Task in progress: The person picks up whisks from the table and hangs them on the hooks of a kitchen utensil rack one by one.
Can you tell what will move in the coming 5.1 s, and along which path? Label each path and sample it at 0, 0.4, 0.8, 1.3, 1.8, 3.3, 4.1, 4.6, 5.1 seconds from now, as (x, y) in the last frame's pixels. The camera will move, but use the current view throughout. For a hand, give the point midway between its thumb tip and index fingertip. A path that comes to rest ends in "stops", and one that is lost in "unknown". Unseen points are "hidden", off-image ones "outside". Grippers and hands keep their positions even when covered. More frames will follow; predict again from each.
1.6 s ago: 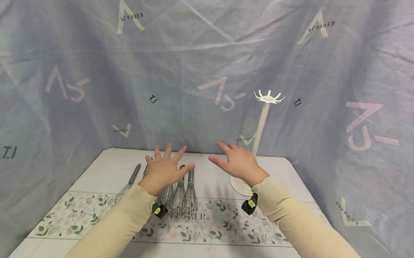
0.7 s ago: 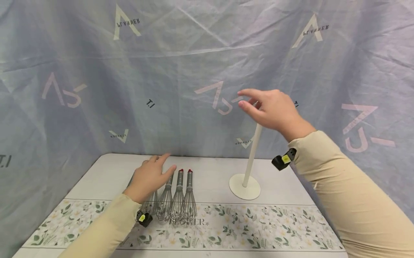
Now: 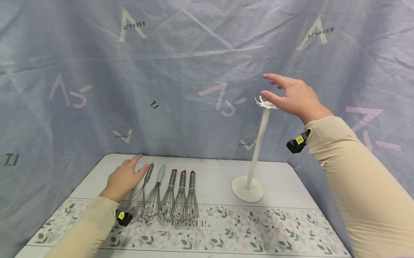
small steel whisk: (128, 197) (128, 197) (128, 197) (128, 197) (128, 197) (128, 191) (128, 190) stops
left hand: (144, 161) (133, 166) (130, 173) (130, 182) (129, 186) (128, 186) (129, 187) (129, 184) (130, 183)
right hand: (263, 84) (263, 87) (266, 93) (267, 98) (269, 108) stops

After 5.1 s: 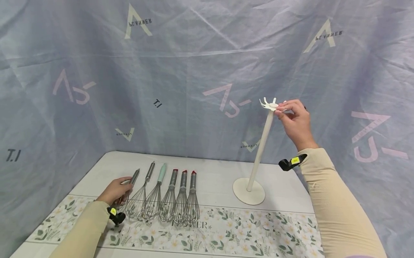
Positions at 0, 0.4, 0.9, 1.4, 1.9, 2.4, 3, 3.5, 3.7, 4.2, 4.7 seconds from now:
small steel whisk: (128, 188) (129, 188) (127, 180) (129, 173) (141, 161) (156, 149) (176, 137) (191, 129) (195, 128) (207, 122) (216, 117)
left hand: (132, 182) (132, 181) (129, 173) (132, 164) (144, 152) (160, 141) (182, 128) (196, 123) (201, 120) (212, 115) (222, 111)

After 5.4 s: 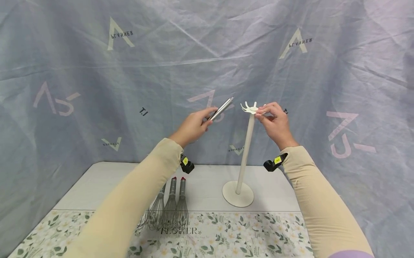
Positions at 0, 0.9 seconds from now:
left hand: (217, 116) (224, 121)

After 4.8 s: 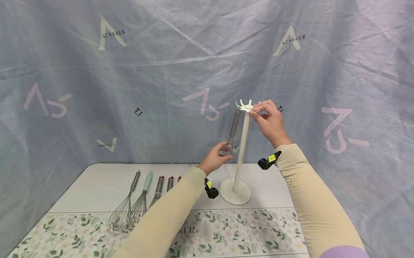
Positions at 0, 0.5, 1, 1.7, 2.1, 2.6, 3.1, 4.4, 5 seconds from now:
left hand: (232, 149) (233, 151) (235, 151) (223, 149) (207, 144) (180, 135) (154, 138) (123, 169) (125, 179)

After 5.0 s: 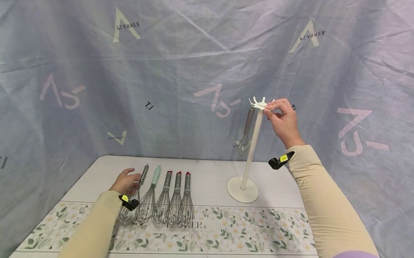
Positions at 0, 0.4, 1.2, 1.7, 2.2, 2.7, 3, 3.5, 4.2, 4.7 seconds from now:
large steel balloon whisk: (138, 189) (138, 189) (139, 189) (140, 188) (139, 185) (136, 181) (138, 172) (139, 166) (149, 157) (164, 151)
left hand: (135, 172) (138, 176) (140, 179) (140, 179) (140, 175) (138, 168) (139, 159) (139, 153) (149, 144) (165, 136)

